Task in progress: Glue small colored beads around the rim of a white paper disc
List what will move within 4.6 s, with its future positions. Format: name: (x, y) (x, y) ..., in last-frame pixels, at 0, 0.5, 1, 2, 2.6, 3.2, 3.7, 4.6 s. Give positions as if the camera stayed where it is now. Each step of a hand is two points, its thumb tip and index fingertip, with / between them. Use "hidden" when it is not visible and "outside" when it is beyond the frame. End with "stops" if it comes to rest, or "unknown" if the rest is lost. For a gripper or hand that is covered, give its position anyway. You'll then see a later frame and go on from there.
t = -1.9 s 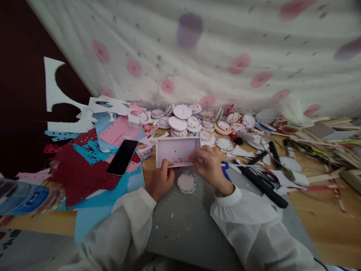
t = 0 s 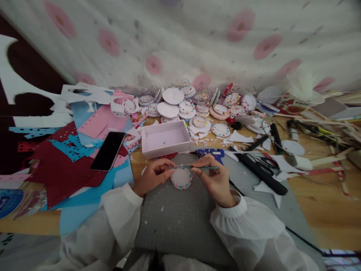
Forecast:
teal tweezers: (201, 167) (198, 168) (199, 167) (166, 182) (162, 181) (161, 184) (161, 187) (161, 187)
blue hot glue gun: (210, 154) (210, 154) (210, 154) (210, 154) (211, 156) (204, 153) (201, 155) (200, 155)
left hand: (174, 171)/(175, 168) (175, 170)/(175, 170) (175, 170)/(176, 171) (169, 164)/(169, 174) (169, 163)/(166, 174) (169, 167)/(166, 177) (172, 169)/(167, 181) (172, 169)/(167, 181)
right hand: (192, 168)/(194, 168) (191, 168)/(193, 168) (191, 168)/(193, 168) (205, 165)/(205, 166) (209, 165)/(219, 163) (204, 162)/(217, 153) (203, 164)/(213, 154) (203, 164)/(213, 154)

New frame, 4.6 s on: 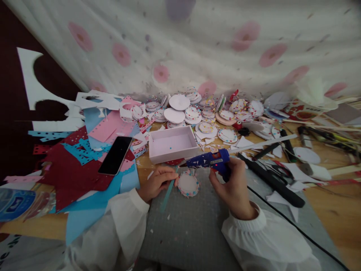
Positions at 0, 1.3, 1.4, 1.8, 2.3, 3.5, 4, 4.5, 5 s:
teal tweezers: (168, 193) (170, 191) (169, 191) (170, 187) (172, 203) (172, 203) (172, 203) (172, 203) (170, 190)
blue hot glue gun: (210, 160) (209, 160) (209, 161) (219, 151) (210, 152) (202, 167) (210, 161) (221, 154) (230, 149)
left hand: (179, 174)/(175, 186) (179, 174)/(175, 186) (179, 175)/(175, 186) (177, 172)/(170, 183) (181, 175)/(179, 172) (210, 174)/(204, 173) (221, 168)/(218, 165) (164, 177)/(165, 190) (174, 182)/(169, 187)
right hand: (212, 170)/(221, 160) (213, 170)/(221, 159) (213, 170)/(222, 159) (213, 162)/(229, 156) (213, 168)/(221, 159) (238, 168)/(234, 166) (226, 167)/(214, 174) unknown

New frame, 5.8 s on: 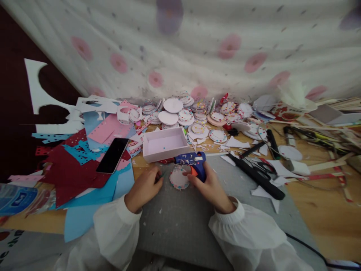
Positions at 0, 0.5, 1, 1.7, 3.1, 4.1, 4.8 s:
teal tweezers: (157, 178) (162, 170) (162, 169) (161, 170) (167, 167) stops
blue hot glue gun: (192, 160) (209, 151) (213, 149) (197, 159) (188, 165) (210, 158) (205, 161)
left hand: (162, 178)/(162, 178) (168, 165)/(170, 168) (168, 162)/(172, 167) (170, 165)/(170, 168) (170, 167)/(169, 167) (168, 165)/(170, 168) (169, 166)/(170, 171)
right hand: (189, 174)/(193, 168) (200, 163)/(203, 163) (204, 160)/(205, 158) (189, 172)/(194, 166) (184, 182)/(185, 174) (201, 167)/(209, 166) (203, 170)/(207, 169)

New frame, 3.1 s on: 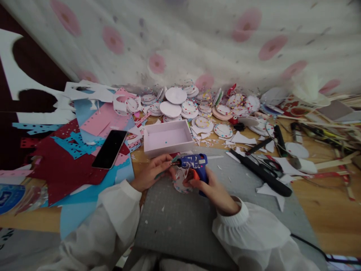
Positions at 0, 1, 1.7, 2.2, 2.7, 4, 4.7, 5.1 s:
teal tweezers: (171, 164) (170, 158) (171, 161) (171, 161) (172, 161) (210, 179) (214, 162) (211, 164)
blue hot glue gun: (193, 162) (217, 155) (211, 158) (210, 158) (210, 158) (208, 152) stops
left hand: (174, 164)/(173, 164) (171, 162)/(173, 164) (173, 163)/(173, 168) (173, 164)/(173, 169) (173, 163)/(173, 168) (212, 168)/(205, 171) (180, 168)/(179, 176) (180, 169)/(177, 177)
right hand: (190, 180)/(190, 171) (207, 164)/(216, 163) (208, 167)/(212, 165) (208, 167)/(212, 165) (209, 167)/(214, 162) (207, 178)/(207, 178) (214, 160)/(217, 160) (210, 162)/(212, 162)

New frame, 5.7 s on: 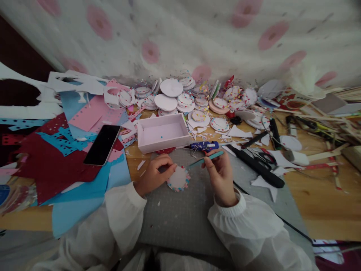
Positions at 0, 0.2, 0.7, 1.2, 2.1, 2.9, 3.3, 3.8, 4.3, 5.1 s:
teal tweezers: (207, 158) (206, 157) (205, 157) (205, 157) (205, 157) (204, 159) (215, 154) (218, 153) (216, 154) (180, 135)
left hand: (176, 165)/(173, 172) (176, 164)/(173, 172) (176, 164)/(173, 173) (175, 165)/(173, 172) (175, 165)/(173, 172) (175, 165)/(173, 172) (174, 164)/(173, 173) (163, 157)/(164, 144) (165, 158)/(164, 148) (164, 157)/(160, 149)
right hand: (206, 156)/(208, 156) (205, 156)/(208, 156) (204, 156)/(206, 155) (204, 157)/(207, 156) (204, 157)/(206, 156) (203, 158)/(205, 157) (214, 153)/(216, 151) (220, 150)/(220, 151) (216, 154)/(220, 154) (180, 134)/(180, 134)

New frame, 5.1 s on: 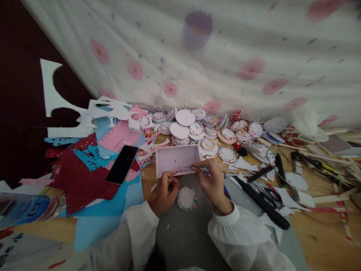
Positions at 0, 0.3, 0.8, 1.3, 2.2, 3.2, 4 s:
teal tweezers: (195, 168) (189, 167) (206, 171) (214, 187) stops
left hand: (178, 183)/(176, 176) (177, 184)/(176, 177) (177, 182)/(176, 172) (179, 182)/(181, 181) (188, 186)/(186, 187) (189, 187)/(190, 189) (189, 187)/(190, 190)
right hand: (195, 166)/(195, 167) (187, 165)/(185, 166) (204, 169)/(208, 169) (209, 186)/(214, 187) (206, 188)/(210, 189) (209, 186)/(215, 187) (209, 186)/(214, 188)

